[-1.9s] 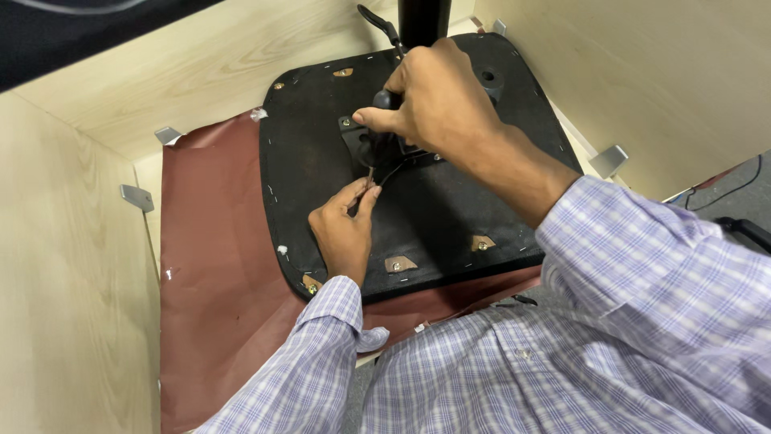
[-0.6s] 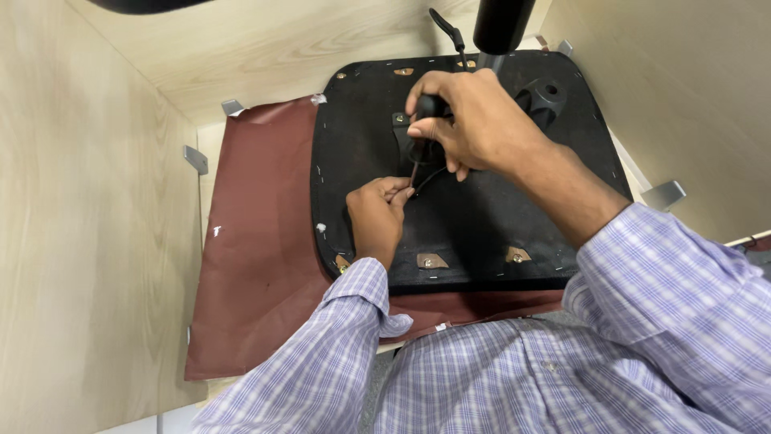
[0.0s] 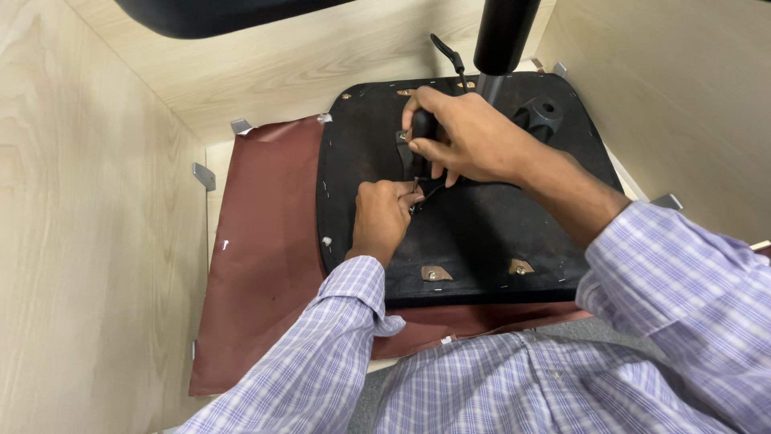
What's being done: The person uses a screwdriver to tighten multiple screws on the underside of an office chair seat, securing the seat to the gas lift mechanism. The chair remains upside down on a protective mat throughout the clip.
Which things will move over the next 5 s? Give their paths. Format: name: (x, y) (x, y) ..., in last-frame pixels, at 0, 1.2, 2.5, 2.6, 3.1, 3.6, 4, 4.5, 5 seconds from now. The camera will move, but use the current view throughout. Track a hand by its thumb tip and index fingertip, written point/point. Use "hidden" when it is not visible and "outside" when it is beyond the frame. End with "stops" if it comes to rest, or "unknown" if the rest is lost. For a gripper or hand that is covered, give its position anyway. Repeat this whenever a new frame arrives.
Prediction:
black-handled screwdriver: (420, 149) (416, 154) (460, 134) (483, 149) (620, 159) (613, 143) (605, 141) (600, 141) (607, 140)
left hand: (419, 190)/(422, 185) (414, 193)/(415, 187) (392, 212)/(389, 192) (397, 218)/(396, 202) (544, 220)/(538, 191) (535, 200)/(542, 179) (536, 199)/(547, 181) (546, 186)/(558, 173) (549, 186)/(561, 176)
right hand: (415, 145)/(413, 125) (408, 154)/(423, 120) (471, 114)/(475, 92) (506, 125)/(507, 107) (653, 145)/(672, 123) (631, 131)/(643, 102) (614, 121)/(647, 97) (605, 116)/(651, 99) (613, 113)/(662, 99)

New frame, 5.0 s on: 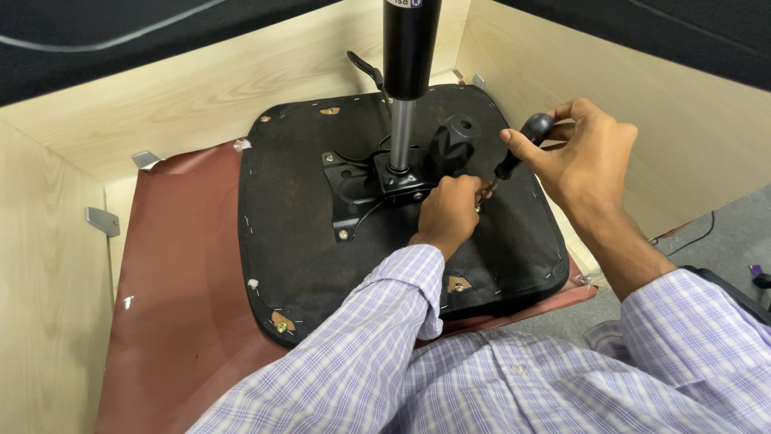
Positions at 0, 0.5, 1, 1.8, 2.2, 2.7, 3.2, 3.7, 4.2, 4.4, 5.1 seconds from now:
black-handled screwdriver: (512, 159) (496, 162) (497, 165) (493, 167) (498, 162) (503, 166) (492, 165) (498, 171) (482, 175) (484, 174) (490, 168)
left hand: (472, 202)/(482, 192) (483, 180)/(490, 179) (487, 192)/(487, 185) (492, 184)/(493, 186) (493, 190)/(493, 188) (489, 189)/(499, 183) (462, 208)/(469, 188) (447, 231)/(457, 206) (486, 206)/(479, 209) (483, 206)/(479, 209) (481, 207)/(467, 203)
right hand: (513, 135)/(551, 121) (500, 153)/(493, 124) (500, 155)/(498, 136) (543, 64)/(519, 130) (500, 84)/(517, 123) (522, 85)/(534, 122) (494, 97)/(518, 126) (521, 89)/(530, 126) (476, 113)/(510, 139) (484, 112)/(517, 139) (497, 84)/(526, 125)

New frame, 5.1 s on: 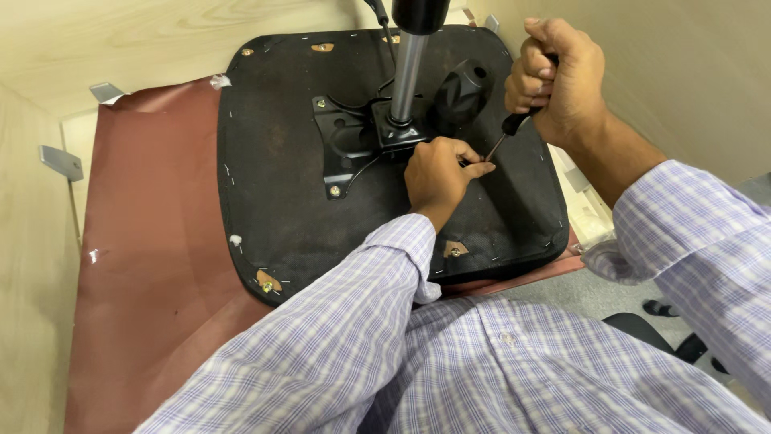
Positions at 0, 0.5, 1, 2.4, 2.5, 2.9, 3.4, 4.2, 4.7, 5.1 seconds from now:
black-handled screwdriver: (516, 119) (504, 120) (520, 122) (516, 121) (510, 118) (514, 125) (516, 123) (536, 116) (522, 119) (521, 118)
left hand: (492, 165)/(477, 161) (488, 174)/(480, 162) (481, 175)/(479, 157) (494, 161)/(484, 168) (492, 161)/(483, 168) (487, 161)/(483, 164) (477, 160)/(483, 151) (475, 159)/(485, 144) (481, 166)/(487, 146) (480, 168)/(484, 146)
right hand: (538, 20)/(562, 72) (511, 14)/(536, 82) (558, 21)/(565, 74) (553, 6)/(557, 52) (522, 29)/(534, 62) (566, 30)/(559, 64) (532, 45)/(569, 81) (594, 28)/(593, 63) (563, 26)/(571, 67) (600, 30)/(581, 53)

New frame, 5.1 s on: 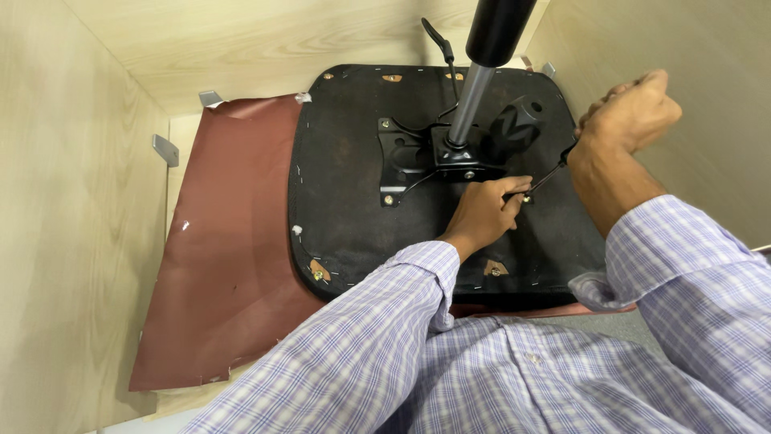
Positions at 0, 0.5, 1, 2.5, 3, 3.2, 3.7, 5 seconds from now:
black-handled screwdriver: (565, 156) (595, 173) (637, 296) (619, 139) (572, 86) (565, 89) (548, 97) (550, 93)
left hand: (520, 199)/(526, 179) (506, 200)/(513, 180) (496, 227)/(497, 199) (569, 211)/(557, 183) (522, 182)/(513, 167) (522, 180)/(524, 173) (523, 194)/(496, 153) (525, 182)/(500, 140)
right hand: (649, 78)/(628, 98) (647, 93)/(644, 112) (566, 220)/(592, 261) (664, 52)/(679, 87) (601, 14)/(605, 41) (583, 23)/(585, 52) (552, 41)/(561, 68) (529, 23)/(548, 59)

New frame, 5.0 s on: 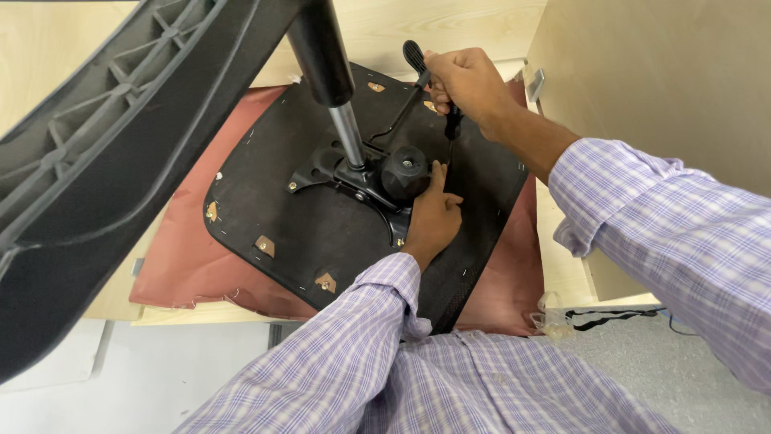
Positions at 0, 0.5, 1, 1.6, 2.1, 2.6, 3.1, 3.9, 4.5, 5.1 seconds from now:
black-handled screwdriver: (453, 124) (455, 122) (453, 123) (446, 123) (452, 129) (457, 134) (461, 140) (467, 197) (480, 185) (493, 174)
black office chair: (361, 181) (361, 181) (361, 181) (361, 181) (361, 181) (361, 181) (361, 181) (361, 181) (353, 192) (373, 165)
left hand: (450, 205)/(432, 159) (441, 207)/(430, 162) (445, 209)/(432, 164) (442, 209)/(431, 162) (443, 204)/(429, 159) (454, 209)/(436, 163) (430, 226)/(428, 205) (402, 248)/(379, 231) (314, 229)/(300, 219) (310, 254)/(299, 241)
right hand: (428, 51)/(449, 89) (450, 42)/(462, 79) (437, 40)/(451, 80) (419, 52)/(445, 88) (466, 47)/(466, 86) (464, 41)/(443, 90) (477, 61)/(475, 94) (507, 133)/(510, 156) (370, 203)/(397, 164) (408, 169)/(409, 133)

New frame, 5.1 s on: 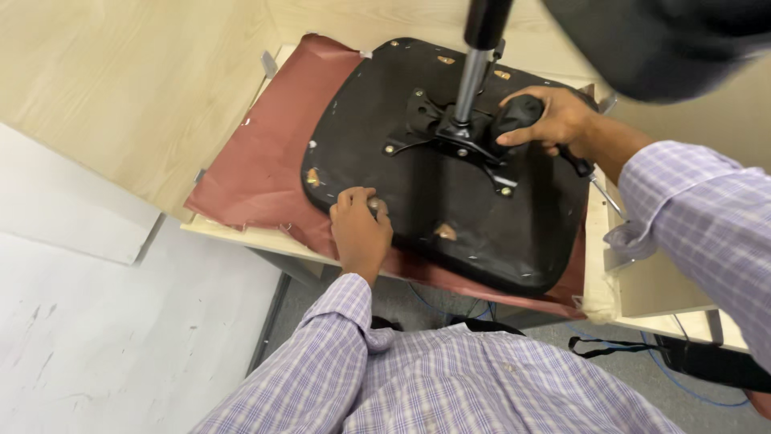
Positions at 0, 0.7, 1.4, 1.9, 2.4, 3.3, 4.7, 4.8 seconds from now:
black-handled screwdriver: (581, 165) (419, 202) (393, 192) (381, 187) (385, 190) (387, 189) (411, 144) (414, 132)
black office chair: (459, 136) (441, 147) stops
left hand: (380, 208)/(372, 194) (368, 216)/(371, 199) (393, 221)/(399, 216) (391, 220)/(398, 217) (389, 198)/(402, 201) (390, 222)/(399, 216) (372, 175)/(380, 159) (376, 174)/(379, 155)
right hand: (497, 145)/(500, 113) (463, 114)/(463, 158) (432, 108)/(431, 160) (394, 111)/(403, 156) (392, 141)/(411, 167) (407, 145)/(421, 167) (459, 84)/(448, 115) (456, 72)/(447, 103)

